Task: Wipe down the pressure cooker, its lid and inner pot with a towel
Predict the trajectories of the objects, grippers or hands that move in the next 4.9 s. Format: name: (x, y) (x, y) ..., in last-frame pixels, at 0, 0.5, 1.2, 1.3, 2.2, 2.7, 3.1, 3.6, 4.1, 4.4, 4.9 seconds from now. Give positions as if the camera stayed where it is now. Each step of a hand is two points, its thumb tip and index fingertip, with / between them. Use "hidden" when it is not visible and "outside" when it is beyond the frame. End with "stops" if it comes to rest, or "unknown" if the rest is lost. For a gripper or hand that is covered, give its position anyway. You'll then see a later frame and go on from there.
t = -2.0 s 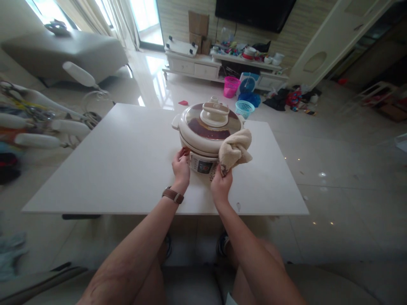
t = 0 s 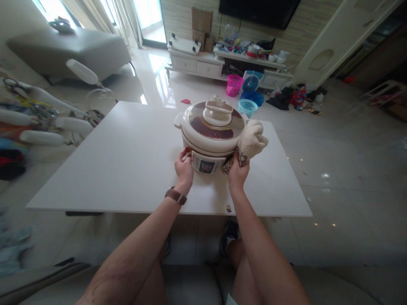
beige patterned towel: (251, 142) (251, 143) (250, 143) (251, 142) (233, 168) (221, 176) (224, 174) (244, 162) (252, 135) (223, 136) (242, 136)
left hand: (191, 158)/(189, 148) (191, 158)/(190, 148) (192, 156)/(190, 147) (192, 156)/(190, 147) (189, 155)/(190, 146) (187, 154)/(189, 146) (185, 152)/(188, 146) (186, 156)/(189, 147) (189, 153)/(188, 145) (191, 155)/(190, 145) (191, 156)/(191, 146)
right hand: (237, 154)/(238, 152) (236, 153)/(238, 151) (236, 153)/(238, 151) (236, 154)/(238, 151) (222, 171)/(223, 169) (217, 172)/(219, 169) (220, 172)/(223, 169) (241, 163)/(242, 161) (237, 152)/(240, 148) (221, 162)/(216, 142) (234, 156)/(245, 141)

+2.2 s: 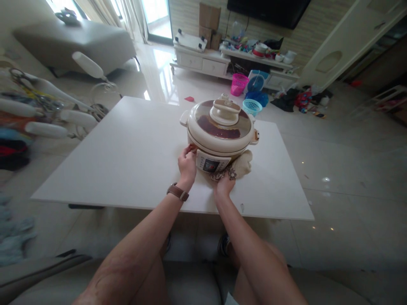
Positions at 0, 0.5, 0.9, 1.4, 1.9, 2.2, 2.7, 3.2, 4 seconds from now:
beige patterned towel: (237, 168) (224, 176) (227, 174) (249, 163) (258, 136) (229, 136) (247, 137) (246, 140) (246, 140)
right hand: (226, 170)/(226, 169) (220, 171)/(222, 168) (223, 172)/(226, 168) (246, 164)/(247, 161) (242, 152)/(245, 148) (225, 162)/(222, 142) (239, 156)/(250, 141) (236, 160)/(248, 145) (236, 161)/(245, 146)

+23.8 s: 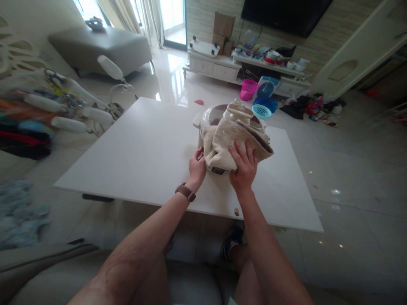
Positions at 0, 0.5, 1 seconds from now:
beige patterned towel: (233, 141) (230, 146) (226, 158)
right hand: (233, 162)/(229, 148) (232, 162)/(225, 148) (228, 181)/(226, 162)

